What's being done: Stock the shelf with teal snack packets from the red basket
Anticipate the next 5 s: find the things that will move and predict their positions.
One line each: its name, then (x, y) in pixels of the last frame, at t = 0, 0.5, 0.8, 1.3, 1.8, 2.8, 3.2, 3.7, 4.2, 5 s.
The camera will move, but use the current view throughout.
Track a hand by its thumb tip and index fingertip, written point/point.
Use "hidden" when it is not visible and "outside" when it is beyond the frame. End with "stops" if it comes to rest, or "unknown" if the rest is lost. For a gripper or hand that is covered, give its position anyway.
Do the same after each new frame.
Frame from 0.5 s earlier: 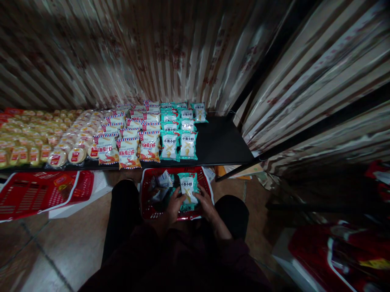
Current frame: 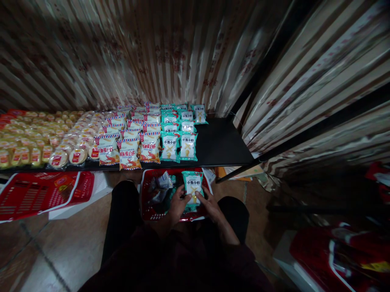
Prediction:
teal snack packet: (193, 187) (204, 182) (210, 175) (215, 161) (216, 140) (206, 120) stops
left hand: (193, 195)/(187, 185) (201, 191)/(196, 182) (207, 183)/(201, 174) (210, 169)/(204, 161) (215, 155)/(208, 143) (213, 131)/(208, 124) (211, 126)/(207, 121) (211, 123)/(208, 120) (212, 123)/(211, 118) (215, 137)/(212, 131)

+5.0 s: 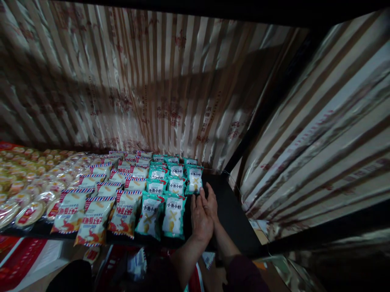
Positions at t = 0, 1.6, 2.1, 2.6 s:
right hand: (202, 190)/(206, 185) outside/(177, 286) (175, 285)/(176, 272) (162, 290)/(164, 280)

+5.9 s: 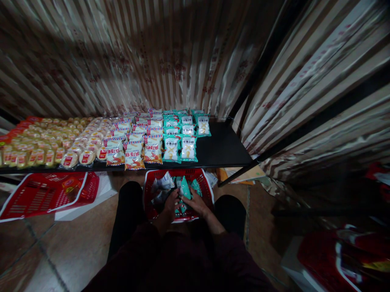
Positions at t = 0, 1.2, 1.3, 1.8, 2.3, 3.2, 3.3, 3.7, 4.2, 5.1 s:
teal snack packet: (185, 191) (203, 179) (206, 177) (213, 161) (214, 146) (207, 135) stops
left hand: (176, 192)/(178, 191) (202, 185)/(196, 179) (203, 182)/(198, 176) (209, 167)/(205, 160) (213, 160)/(207, 147) (212, 145)/(208, 137) (212, 144)/(208, 137) (211, 144)/(207, 136) (211, 144)/(206, 136) (195, 187)/(200, 180)
right hand: (182, 197)/(182, 188) (209, 183)/(206, 176) (211, 180)/(207, 173) (218, 164)/(216, 160) (218, 148)/(216, 146) (211, 139)/(210, 134) (211, 139)/(211, 134) (211, 135)/(213, 130) (212, 134)/(215, 130) (198, 176)/(195, 174)

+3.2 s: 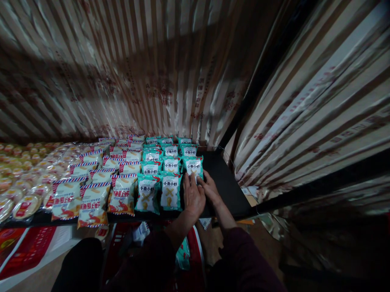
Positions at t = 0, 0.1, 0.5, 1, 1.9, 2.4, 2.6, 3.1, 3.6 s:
left hand: (198, 187)/(193, 175) (198, 187)/(193, 175) (197, 185)/(192, 173) (197, 186)/(192, 173) (174, 255)/(182, 240) (143, 273)/(151, 260) (150, 274)/(155, 255) (146, 262)/(152, 251) (148, 251)/(152, 242)
right hand: (197, 177)/(197, 169) (197, 177)/(198, 169) (197, 172)/(200, 163) (198, 172)/(202, 164) (179, 237)/(176, 230) (161, 252)/(156, 245) (167, 262)/(163, 255) (151, 254)/(152, 256) (172, 241)/(171, 243)

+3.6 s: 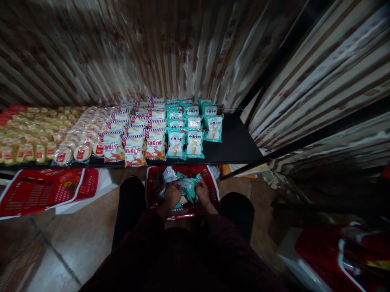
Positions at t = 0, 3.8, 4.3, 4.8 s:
teal snack packet: (188, 187) (185, 187) (189, 186) (180, 187)
right hand: (196, 181)/(195, 183) (194, 193)/(193, 188) (192, 196)/(192, 185) (181, 208)/(181, 191)

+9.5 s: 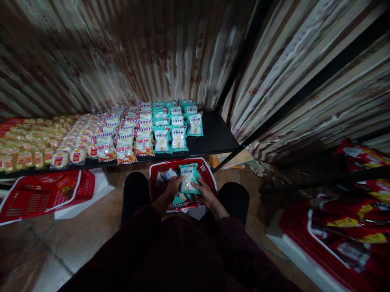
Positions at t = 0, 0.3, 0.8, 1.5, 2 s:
teal snack packet: (189, 178) (189, 176) (198, 170) (205, 141) (201, 132)
left hand: (184, 176)/(184, 178) (190, 177)/(189, 179) (197, 174)/(194, 174) (203, 148)/(199, 143) (199, 140)/(192, 132)
right hand: (191, 181)/(190, 176) (193, 180)/(190, 176) (202, 171)/(198, 168) (207, 147)/(208, 141) (205, 137)/(204, 133)

